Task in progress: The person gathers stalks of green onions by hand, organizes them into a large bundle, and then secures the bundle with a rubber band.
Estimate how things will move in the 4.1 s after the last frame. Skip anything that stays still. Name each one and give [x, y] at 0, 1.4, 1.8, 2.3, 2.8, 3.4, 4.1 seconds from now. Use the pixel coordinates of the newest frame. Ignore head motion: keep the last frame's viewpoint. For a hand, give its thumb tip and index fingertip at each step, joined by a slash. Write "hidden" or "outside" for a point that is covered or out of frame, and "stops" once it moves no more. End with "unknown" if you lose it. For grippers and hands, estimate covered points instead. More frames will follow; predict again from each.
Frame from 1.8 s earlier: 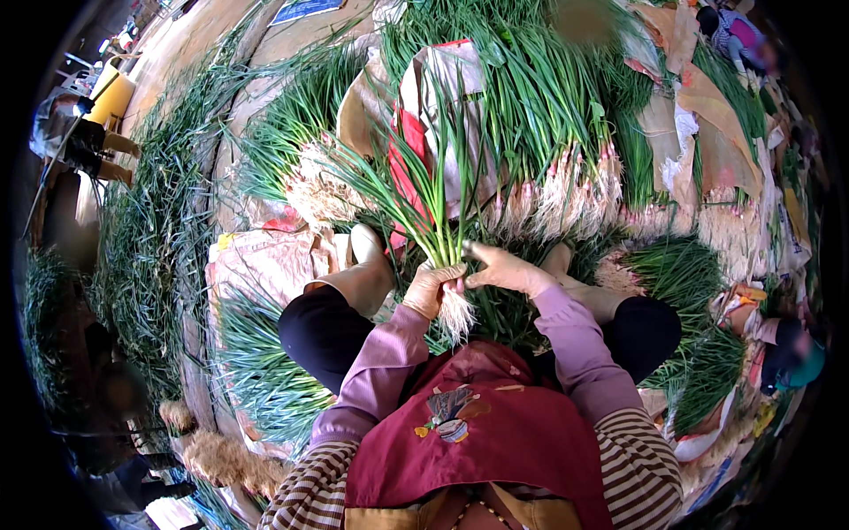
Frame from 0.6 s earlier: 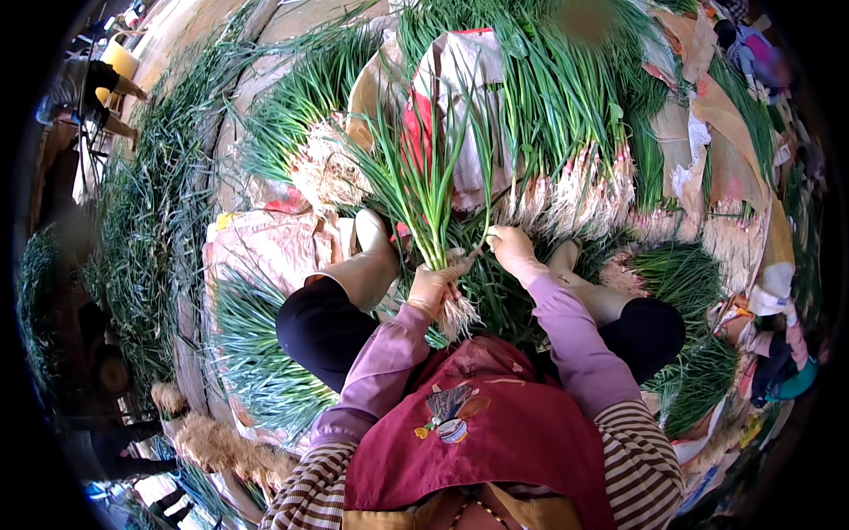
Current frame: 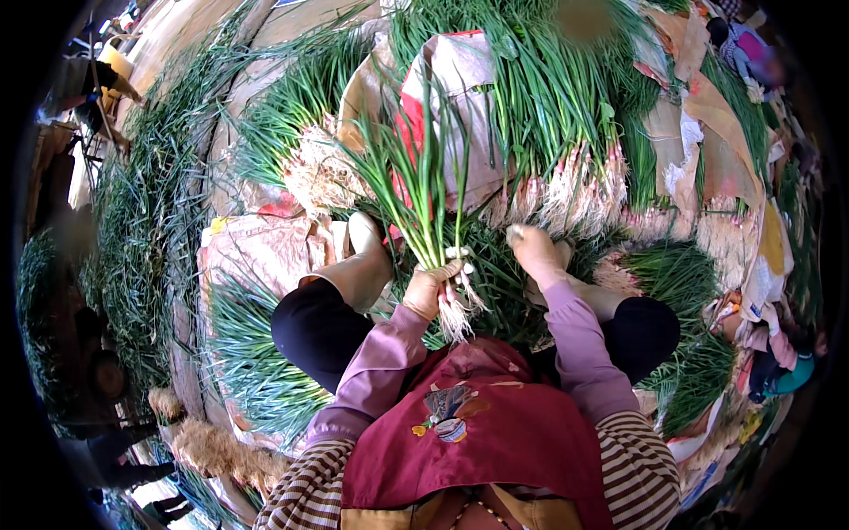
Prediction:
bunch of green onions: [426, 232] [448, 209] [462, 212] [458, 216] [434, 218] [435, 209] [440, 221]
green onion stalk: hidden hidden [550, 171] [492, 205] [467, 207] hidden hidden
green onion stalk: hidden hidden hidden hidden hidden [492, 158] [475, 201]
left hand: [462, 259]/[467, 257] [483, 247]/[485, 239] [501, 255]/[501, 251] [492, 259]/[489, 266] [475, 252]/[470, 260] [472, 249]/[468, 249] [469, 249]/[473, 260]
right hand: [515, 233]/[516, 227] [626, 194]/[624, 190] [548, 204]/[551, 202] [508, 250]/[512, 251] [510, 275]/[512, 275] [489, 194]/[485, 198] [489, 224]/[501, 196]

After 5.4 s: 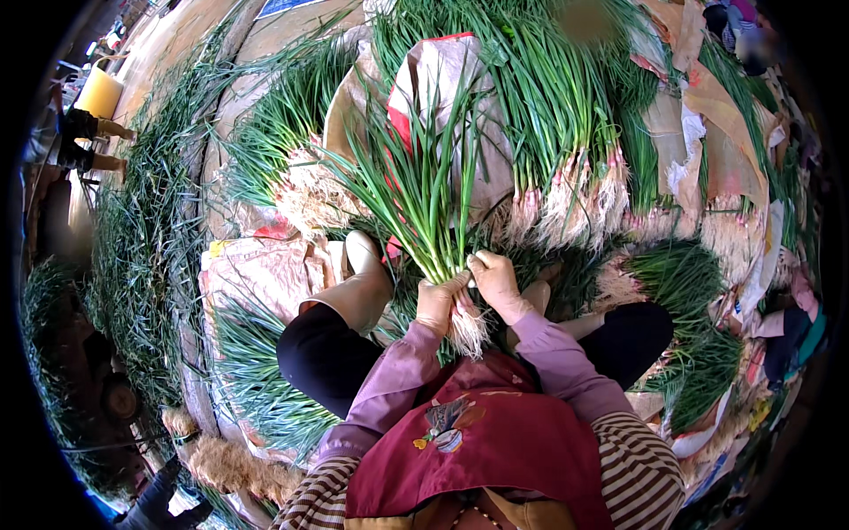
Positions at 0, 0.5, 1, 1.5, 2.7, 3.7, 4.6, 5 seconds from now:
bunch of green onions: [434, 241] [437, 243] [419, 236] [443, 244] [441, 239] [424, 223] [392, 233] [404, 231]
left hand: [465, 274]/[466, 283] [461, 279]/[465, 290] [456, 276]/[454, 273] [473, 280]/[473, 290] [473, 284]/[475, 286] [465, 295]/[466, 273] [432, 290]/[432, 261] [436, 281]/[437, 261]
right hand: [468, 260]/[473, 268] [464, 249]/[466, 258] [506, 199]/[509, 206] [474, 247]/[473, 257] [477, 229]/[474, 239] [553, 169]/[581, 156] [564, 215]/[563, 205] [526, 196]/[534, 189]

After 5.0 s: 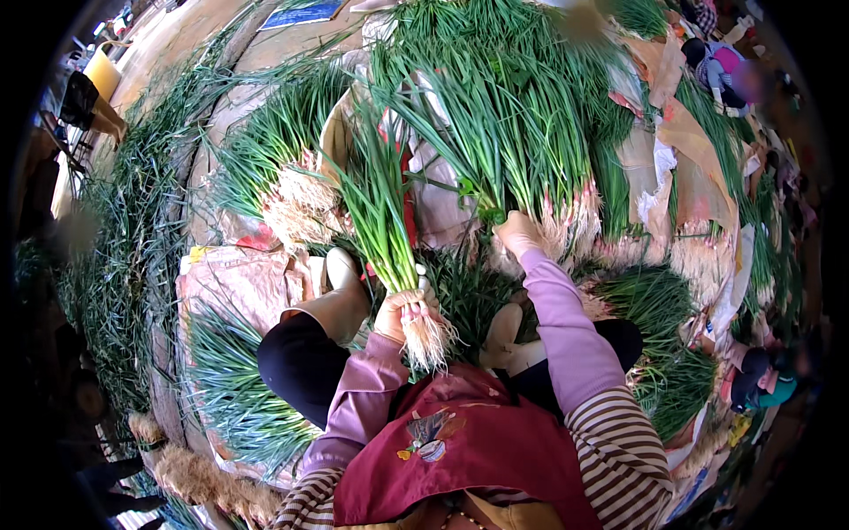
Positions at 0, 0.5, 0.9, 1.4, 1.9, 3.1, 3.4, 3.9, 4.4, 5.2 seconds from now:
bunch of green onions: [389, 245] [386, 243] [397, 245] [406, 251] [406, 247] [404, 258] [400, 251] [398, 250] [408, 254] [416, 259]
green onion stalk: hidden hidden hidden hidden hidden hidden hidden [446, 207] [432, 254] hidden
left hand: [418, 294]/[419, 275] [418, 290]/[425, 278] [435, 290]/[438, 273] [439, 293]/[444, 295] [444, 292]/[448, 290] [435, 297]/[438, 298] [433, 297]/[437, 293] [429, 294]/[439, 289] [432, 295]/[440, 295] [444, 304]/[450, 307]
right hand: [502, 221]/[510, 215] [562, 208]/[569, 195] [488, 229]/[492, 228] [445, 252]/[444, 259] [491, 191]/[498, 184] [440, 273]/[443, 275] [432, 268]/[442, 277] [472, 254]/[475, 252] [450, 311]/[451, 319] [441, 258]/[438, 265]

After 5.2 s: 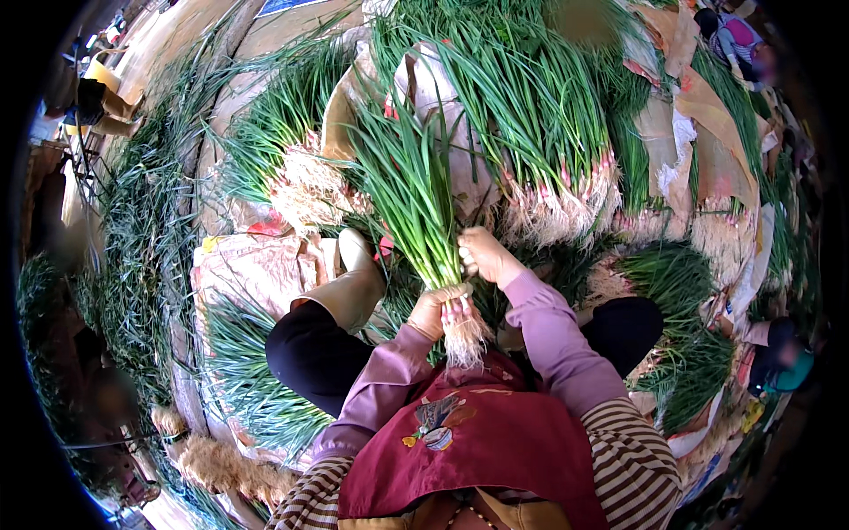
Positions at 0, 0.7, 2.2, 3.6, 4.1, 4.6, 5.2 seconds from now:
bunch of green onions: [428, 238] [415, 233] [418, 236] [425, 217] [426, 227] [425, 228] [436, 232]
left hand: [459, 284]/[465, 287] [452, 280]/[457, 265] [449, 295]/[457, 286] [454, 284]/[464, 284] [454, 288]/[466, 287] [463, 285]/[472, 277] [468, 286]/[473, 284]
right hand: [455, 236]/[452, 244] [501, 163]/[508, 153] [493, 202]/[502, 202] [490, 243]/[485, 261] [484, 246]/[487, 246] [532, 192]/[540, 185] [474, 256]/[484, 260]

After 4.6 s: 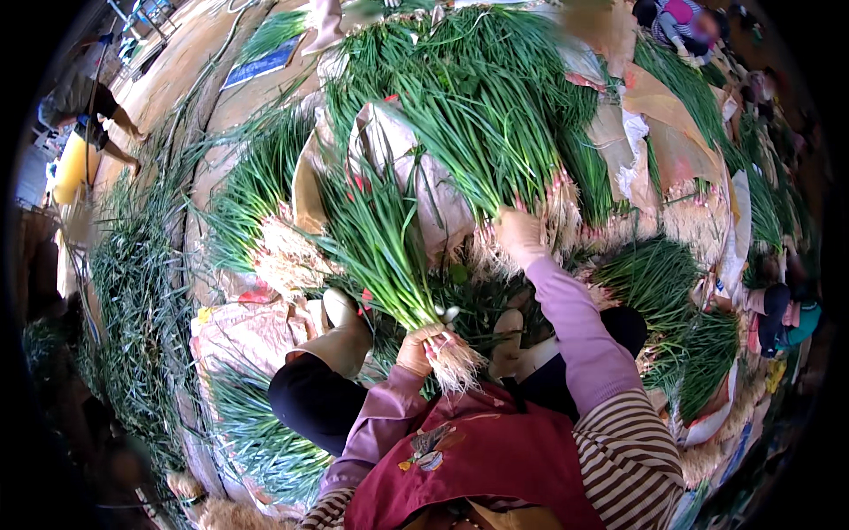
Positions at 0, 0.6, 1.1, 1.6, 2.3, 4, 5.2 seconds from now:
left hand: [439, 325]/[446, 317] [443, 326]/[449, 324] [430, 322]/[439, 323] [438, 317]/[447, 310] [436, 329]/[444, 340] [436, 323]/[439, 314] [445, 327]/[449, 327]
right hand: [493, 226]/[501, 217] [445, 298]/[456, 300] [499, 229]/[511, 226] [460, 287]/[461, 297] [469, 268]/[473, 267] [673, 293]/[669, 288] [445, 301]/[455, 305]

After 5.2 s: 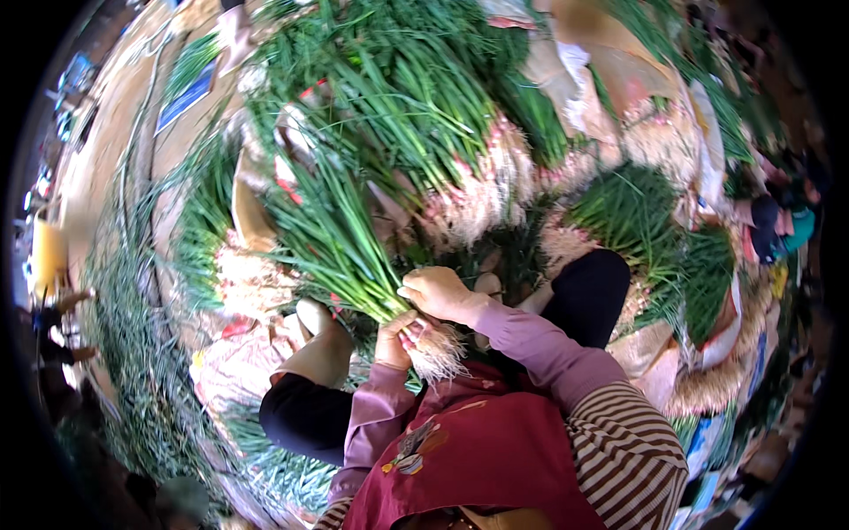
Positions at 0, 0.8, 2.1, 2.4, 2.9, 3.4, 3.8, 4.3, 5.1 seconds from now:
bunch of green onions: [361, 276] [344, 288] [361, 289] [362, 292] [354, 295] [363, 291] [371, 288] [348, 294] [373, 281]
left hand: [409, 315]/[414, 314] [389, 316]/[394, 294] [399, 324]/[410, 318] [403, 326]/[413, 319] [396, 330]/[405, 322] [401, 325]/[411, 323] [400, 330]/[416, 335] [391, 327]/[401, 320] [407, 314]/[417, 312]
right hand: [402, 289]/[414, 290] [416, 254]/[427, 253] [445, 309]/[452, 305] [392, 272]/[405, 271] [432, 270]/[438, 267] [407, 293]/[414, 298] [403, 274]/[396, 279] [443, 217]/[455, 215] [409, 286]/[412, 293]

